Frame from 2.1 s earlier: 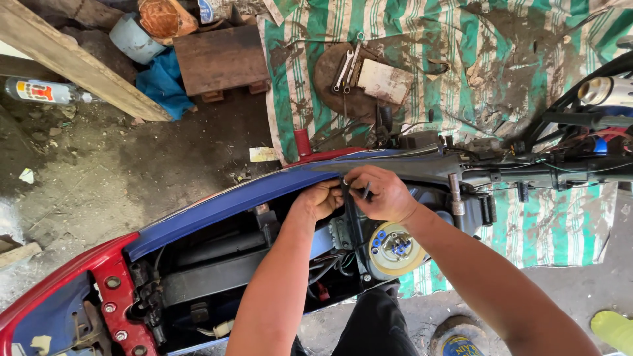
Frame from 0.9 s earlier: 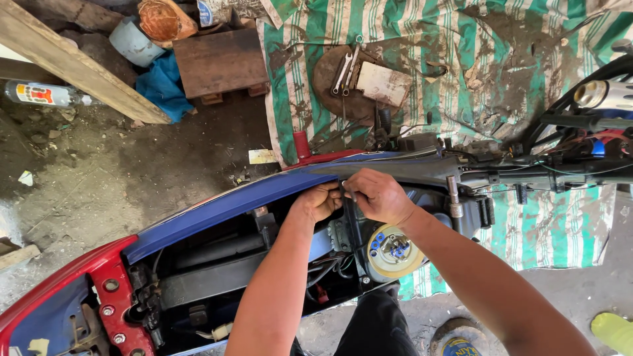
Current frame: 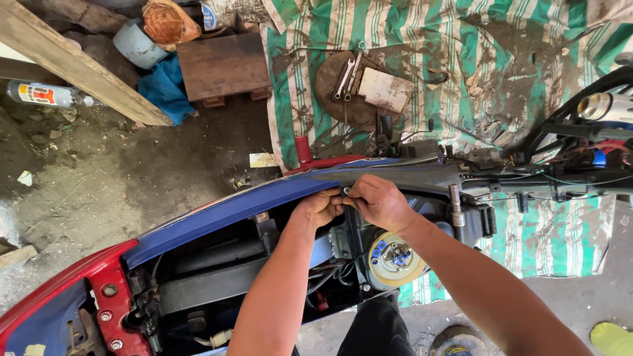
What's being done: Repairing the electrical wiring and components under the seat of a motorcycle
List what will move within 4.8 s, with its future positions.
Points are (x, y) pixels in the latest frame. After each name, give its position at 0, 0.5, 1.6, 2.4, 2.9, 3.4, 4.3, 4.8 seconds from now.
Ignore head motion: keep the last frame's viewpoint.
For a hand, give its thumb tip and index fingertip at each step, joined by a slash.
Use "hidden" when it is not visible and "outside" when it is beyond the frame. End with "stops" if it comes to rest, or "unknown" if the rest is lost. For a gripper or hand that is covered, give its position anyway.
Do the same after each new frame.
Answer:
left hand: (343, 189)/(338, 189) (343, 188)/(337, 187) (329, 190)/(331, 187) (342, 241)/(333, 228) (346, 203)/(346, 200) (348, 198)/(346, 197) (353, 194)/(346, 200) (354, 206)/(350, 195)
right hand: (349, 194)/(352, 199) (344, 196)/(345, 197) (341, 195)/(343, 197) (324, 262)/(326, 253) (348, 316)/(349, 298) (424, 347)/(423, 335) (446, 349)/(443, 337) (443, 348)/(440, 336)

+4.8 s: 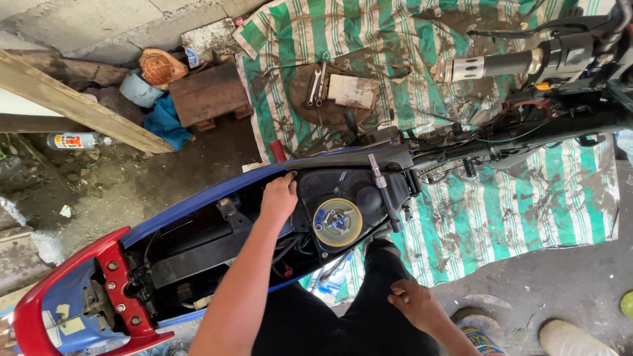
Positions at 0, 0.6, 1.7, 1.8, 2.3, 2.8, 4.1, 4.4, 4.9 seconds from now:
left hand: (294, 182)/(293, 175) (271, 196)/(286, 176) (311, 254)/(313, 255) (306, 247)/(301, 246) (285, 179)/(292, 174) (302, 170)/(305, 173) (302, 169)/(306, 171) (264, 205)/(272, 202) (215, 322)/(220, 312)
right hand: (392, 297)/(393, 289) (400, 295)/(401, 289) (322, 260)/(320, 245) (309, 259)/(310, 232) (293, 179)/(286, 182) (285, 178)/(281, 179) (265, 179)/(262, 167) (280, 189)/(266, 169) (284, 190)/(298, 188)

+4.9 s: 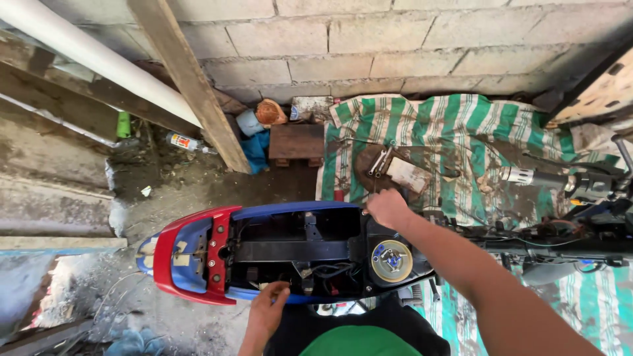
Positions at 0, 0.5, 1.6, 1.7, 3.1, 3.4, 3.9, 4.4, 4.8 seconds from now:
left hand: (287, 290)/(289, 285) (289, 293)/(289, 287) (378, 303)/(375, 303) (382, 303)/(381, 302) (389, 305)/(389, 298) (387, 307)/(388, 300) (377, 301)/(377, 292) (337, 306)/(337, 296) (316, 320)/(315, 311)
right hand: (367, 211)/(377, 213) (364, 211)/(370, 215) (421, 314)/(419, 305) (422, 313)/(419, 307) outside outside outside (426, 260)/(429, 259) (414, 257)/(415, 253)

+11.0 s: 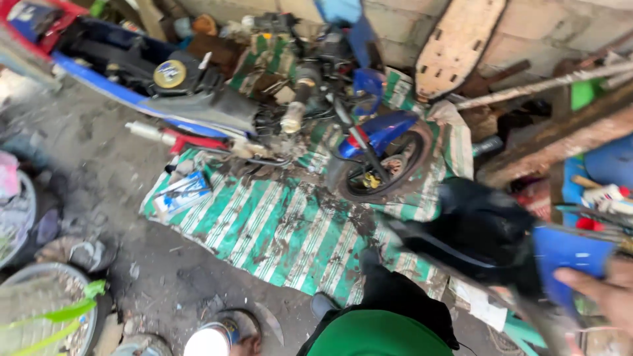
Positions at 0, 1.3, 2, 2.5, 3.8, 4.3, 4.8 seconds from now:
black and blue plastic fairing cover: (504, 252) (182, 146) (187, 97) (198, 78) (204, 64) (226, 69) (237, 65)
motorcycle handlebar with gauges: (324, 61) (324, 61) (324, 61) (324, 61) (309, 62) stops
right hand: (560, 275)/(569, 267) (286, 204)/(297, 195) (179, 153)/(202, 144) (193, 135)/(210, 135) (284, 106)/(307, 109) (282, 112)/(303, 116) (275, 116)/(290, 127)

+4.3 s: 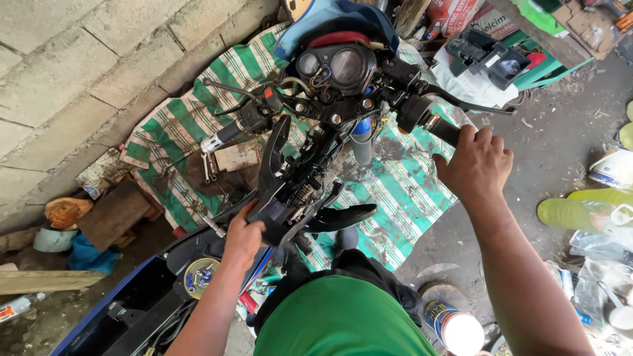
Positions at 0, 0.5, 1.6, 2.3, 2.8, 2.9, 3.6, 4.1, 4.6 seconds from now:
black and blue plastic fairing cover: (289, 203) (292, 187) (317, 171) (320, 171) (313, 170) stops
left hand: (264, 226)/(258, 198) (272, 201)/(263, 181) (316, 165)/(306, 158) (319, 134)/(315, 145) (312, 137)/(302, 141) (302, 165)/(298, 168) (246, 333)/(243, 320) outside outside
right hand: (436, 161)/(467, 140) (432, 170)/(461, 160) (428, 180)/(455, 176) (431, 177)/(457, 170) (431, 177)/(458, 166) (432, 177)/(459, 163) (409, 197)/(425, 167) (366, 278)/(360, 268) (339, 305)/(327, 303)

